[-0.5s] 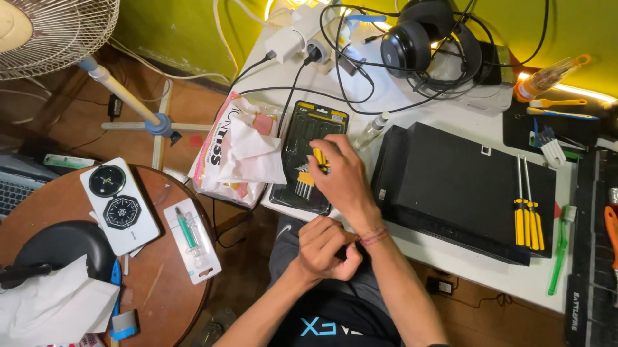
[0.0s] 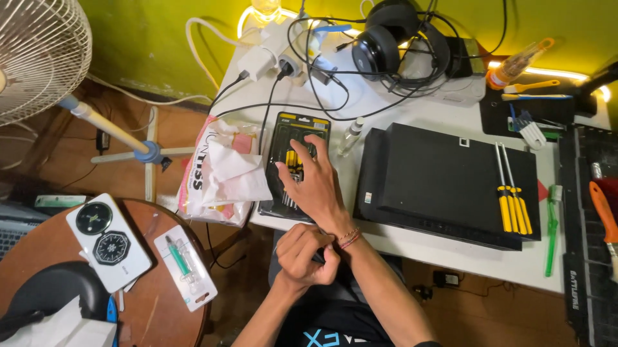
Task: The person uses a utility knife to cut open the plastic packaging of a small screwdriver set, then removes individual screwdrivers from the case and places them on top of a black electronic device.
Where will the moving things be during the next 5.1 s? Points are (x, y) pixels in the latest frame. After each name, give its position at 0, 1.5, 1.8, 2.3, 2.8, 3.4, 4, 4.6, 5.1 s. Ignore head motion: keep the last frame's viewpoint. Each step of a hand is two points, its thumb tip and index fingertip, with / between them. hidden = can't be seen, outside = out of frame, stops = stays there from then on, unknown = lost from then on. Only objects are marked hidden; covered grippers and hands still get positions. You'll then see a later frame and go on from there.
bunch of long yellow-handled screwdrivers: (511, 200) (509, 194) (506, 192) (518, 189) (541, 196) (552, 226) (583, 226) (572, 225) (561, 224)
long yellow-handled screwdriver: hidden hidden hidden hidden hidden hidden hidden (524, 201) (494, 194)
left hand: (323, 241)/(330, 242) (445, 214)/(444, 183) (446, 213)/(445, 182) (446, 213)/(444, 182) (447, 214)/(444, 182) (448, 212)/(448, 182) (447, 211)/(447, 182) (446, 213)/(443, 179) (450, 212)/(442, 178)
right hand: (281, 164)/(292, 144) (494, 198)/(507, 181) (495, 197)/(504, 181) (502, 188)/(510, 180) (517, 191)/(529, 181) (533, 221)/(544, 213) (577, 216)/(543, 217) (527, 213)/(514, 199) (493, 201)/(484, 178)

